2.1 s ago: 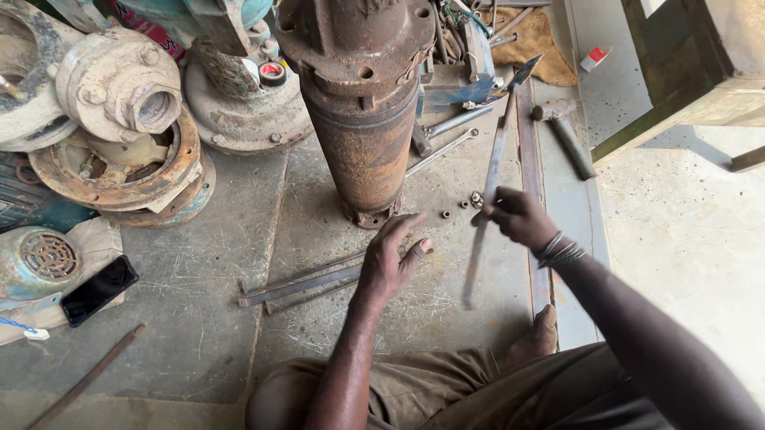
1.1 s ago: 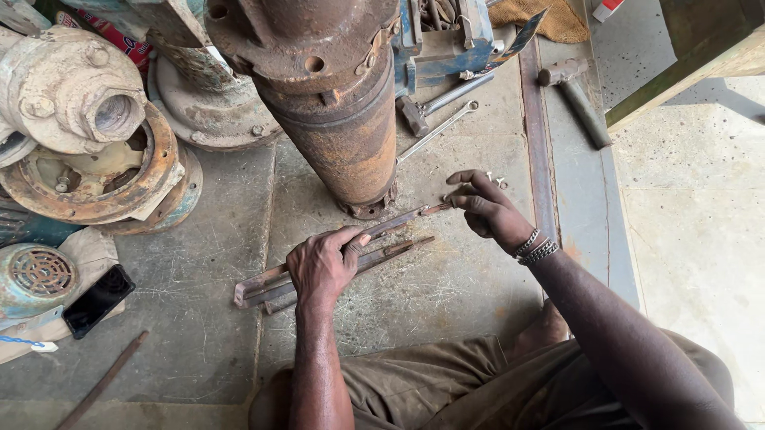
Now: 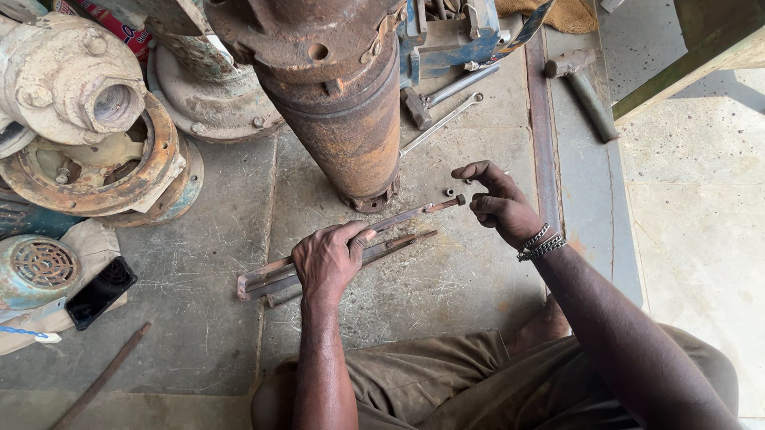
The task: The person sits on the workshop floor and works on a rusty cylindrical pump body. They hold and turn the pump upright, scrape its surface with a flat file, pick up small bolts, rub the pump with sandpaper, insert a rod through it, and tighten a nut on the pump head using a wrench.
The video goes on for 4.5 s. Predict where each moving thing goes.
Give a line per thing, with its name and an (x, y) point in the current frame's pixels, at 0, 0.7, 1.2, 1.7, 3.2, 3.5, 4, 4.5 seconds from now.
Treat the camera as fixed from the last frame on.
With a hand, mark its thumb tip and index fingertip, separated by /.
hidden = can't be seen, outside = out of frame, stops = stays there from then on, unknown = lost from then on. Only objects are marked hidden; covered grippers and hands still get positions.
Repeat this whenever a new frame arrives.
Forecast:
flanged rusty pump head: (308, 24) (308, 24) (308, 24) (308, 24) outside (544, 130) (506, 129) (507, 129)
flat metal strap with threaded tip: (349, 239) (351, 240) (345, 237) (342, 255) (346, 268) (346, 268) hidden hidden
left hand: (370, 233)/(362, 228) (372, 236)/(366, 227) (367, 233)/(358, 227) (354, 260)/(354, 247) (365, 214)/(340, 197) (367, 238)/(334, 216) (367, 250)/(356, 237) (372, 240)/(374, 229)
right hand: (472, 204)/(466, 178) (459, 190)/(454, 209) (470, 198)/(469, 196) (469, 198)/(464, 185) outside (532, 119)/(569, 90) (487, 139)/(521, 103) (417, 256)/(414, 226)

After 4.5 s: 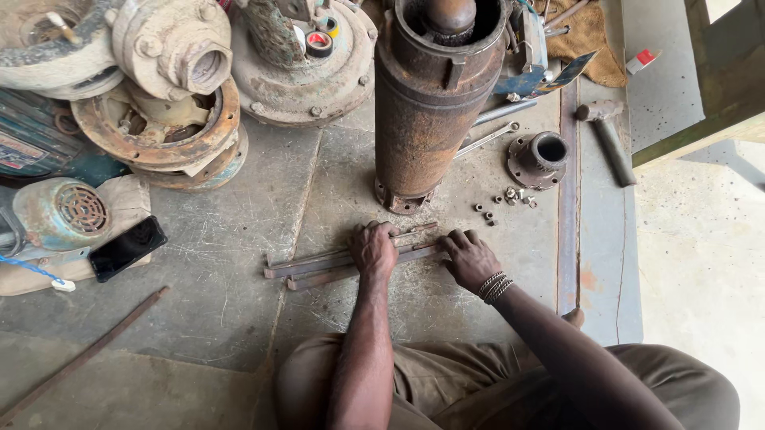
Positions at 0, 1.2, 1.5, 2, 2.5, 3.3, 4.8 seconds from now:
rusty cylindrical pump body: (428, 107) (428, 107) (428, 107) (428, 107) (428, 107) (429, 115) (428, 126)
flat metal strap with threaded tip: (347, 251) (265, 243) (324, 239) (347, 224) (455, 249) (445, 266) (459, 264)
bunch of flat metal straps: (388, 260) (659, 231) (603, 197) (585, 196) stops
left hand: (391, 243)/(394, 232) (241, 235)/(252, 229) (277, 224)/(288, 220) (317, 218)/(328, 210) (440, 234)/(422, 186) outside (466, 47)/(460, 9)
right hand: (436, 264)/(437, 235) (666, 293)/(670, 302) (606, 237)/(624, 244) (533, 235)/(539, 211) (436, 263)/(445, 249) (450, 262)/(453, 262) (461, 259)/(462, 228)

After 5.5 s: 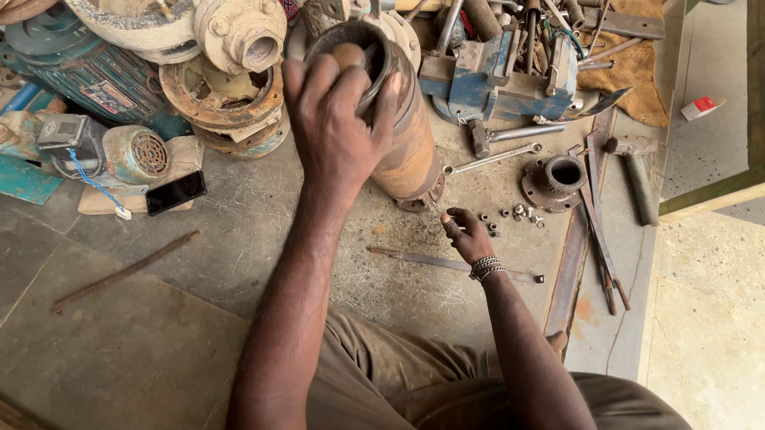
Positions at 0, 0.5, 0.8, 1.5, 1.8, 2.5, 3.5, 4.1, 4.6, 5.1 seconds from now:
rusty cylindrical pump body: (392, 134) (306, 196) (298, 218) (362, 210) (378, 207) (365, 195) (373, 185) stops
flat metal strap with threaded tip: (454, 264) (454, 264) (454, 264) (454, 264) (454, 264) (454, 264) (454, 264) (454, 264) (436, 272) (411, 261)
left hand: (391, 84)/(362, 87) (204, 194)/(215, 219) (169, 248)/(191, 279) (254, 215)/(265, 233) (269, 201)/(282, 210) (257, 179)/(268, 180) (271, 151)/(257, 157) (412, 267)/(394, 235) (387, 260)/(386, 243) (411, 256)/(419, 245)
right hand: (441, 212)/(446, 206) (426, 151)/(416, 161) (398, 152)/(403, 160) (465, 165)/(475, 173) (482, 164)/(492, 173) (465, 163)/(471, 160) (479, 161)/(478, 162) (506, 223)/(520, 210) (503, 279)/(504, 269) (463, 253)/(463, 250)

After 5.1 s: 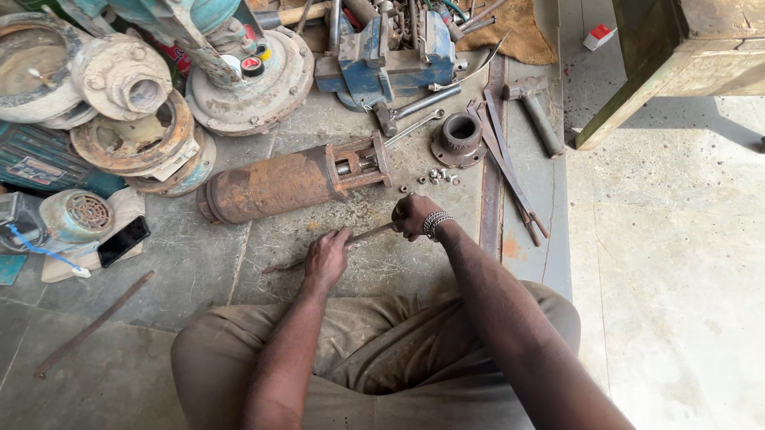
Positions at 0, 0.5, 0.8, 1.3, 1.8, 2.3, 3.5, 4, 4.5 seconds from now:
flat metal strap with threaded tip: (337, 245) (318, 246) (333, 252) (284, 218) (256, 182) (253, 181) (259, 180) (257, 171) (263, 172)
short shiny bolt: hidden hidden (457, 187) (419, 177) (390, 151) (359, 159) (342, 177) stops
left hand: (348, 242)/(354, 230) (354, 253)/(349, 253) (369, 267)/(368, 262) (314, 226)/(320, 203) (285, 196)/(294, 173) (273, 197)/(284, 175) (283, 197)/(289, 176) stops
right hand: (392, 226)/(393, 224) (444, 177)/(451, 168) (454, 185)/(460, 183) (433, 146)/(432, 147) (394, 145)/(398, 142) (364, 165)/(364, 157) (349, 181)/(349, 175) (349, 177)/(351, 171) (348, 177)/(349, 168)

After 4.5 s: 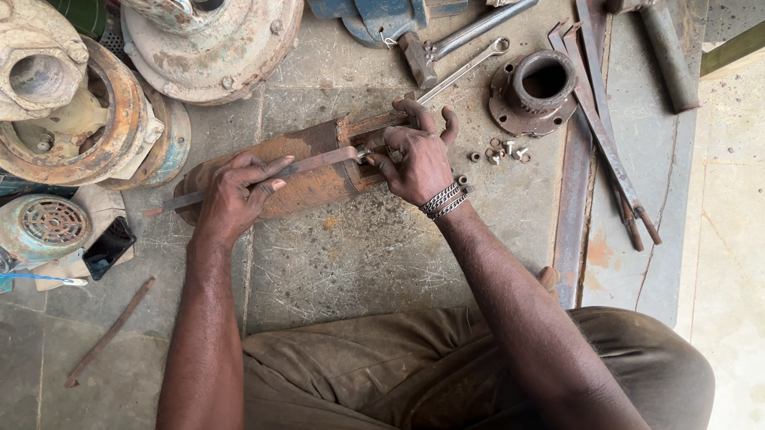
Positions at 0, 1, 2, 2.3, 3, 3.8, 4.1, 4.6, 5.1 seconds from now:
flat metal strap with threaded tip: (253, 182) (252, 182) (253, 182) (257, 181) (257, 181) (287, 219) (319, 224) (318, 236) (330, 237)
short shiny bolt: (363, 155) (367, 158) (373, 153) (377, 151) (378, 149) (387, 120) (429, 92) (502, 34) (534, 1)
left hand: (287, 189)/(290, 157) (291, 187)/(294, 158) (296, 185)/(301, 157) (301, 184)/(306, 158) (302, 183)/(307, 156) (314, 214)/(316, 189) (329, 219)/(331, 200) (342, 231)/(331, 211) (350, 227)/(345, 225)
right hand: (371, 162)/(371, 148) (370, 166)/(365, 154) (378, 157)/(380, 144) (380, 154)/(380, 145) (381, 156)/(381, 145) (389, 126)/(400, 121) (439, 95)/(435, 102) (500, 40)/(513, 25) (539, 7)/outside

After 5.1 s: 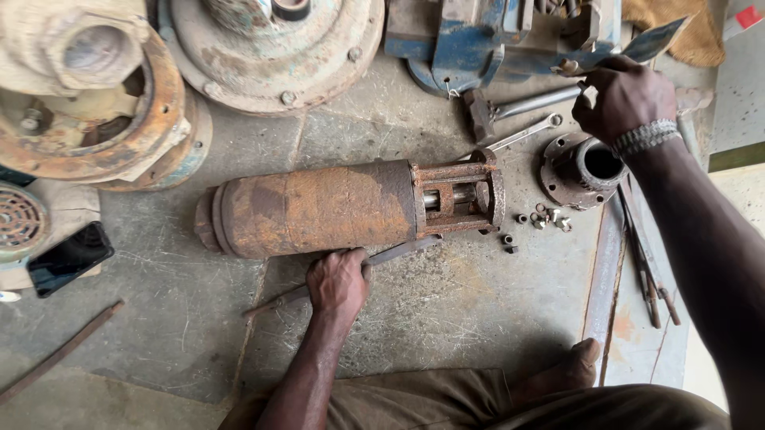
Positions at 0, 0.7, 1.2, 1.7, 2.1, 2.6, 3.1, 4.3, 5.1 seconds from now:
flat metal strap with threaded tip: (341, 274) (329, 303) stops
short shiny bolt: (583, 87) (468, 241) (467, 242) (461, 249) (457, 249) (459, 247) (495, 237) (457, 251) (468, 256)
white and blue plastic packet: hidden (417, 250) (425, 259) (424, 253) (424, 254) (426, 254) (428, 267) (432, 262) (439, 274)
left hand: (366, 265)/(360, 263) (421, 243)/(418, 233) (430, 262)/(428, 241) (403, 260)/(420, 241) (408, 262)/(424, 244) (405, 264)/(420, 246) (424, 264)/(422, 248) (416, 263)/(426, 254) (420, 276)/(434, 263)
right hand: (589, 94)/(591, 80) (477, 258)/(471, 235) (479, 256)/(474, 234) (473, 263)/(467, 241) (465, 259)/(461, 242) (471, 256)/(465, 242) (509, 248)/(495, 230) (467, 258)/(461, 247) (478, 265)/(471, 246)

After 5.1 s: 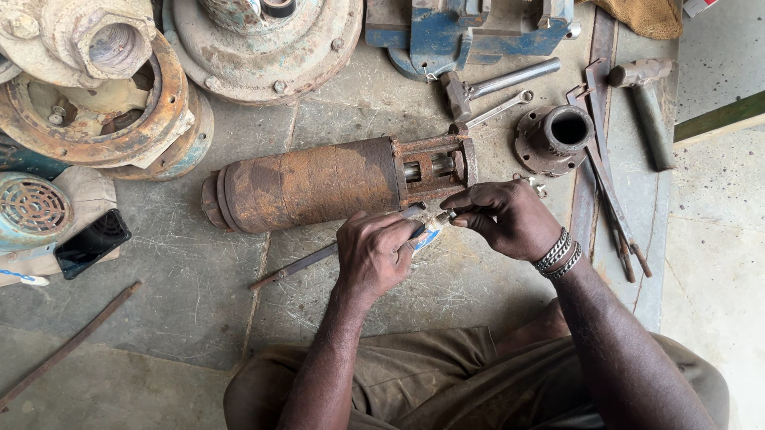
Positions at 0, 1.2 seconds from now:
short shiny bolt: (446, 216) (517, 178)
white and blue plastic packet: (422, 235) (504, 238)
left hand: (405, 239)/(416, 226) (498, 216)/(490, 198)
right hand: (455, 224)/(448, 207) (532, 185)/(511, 167)

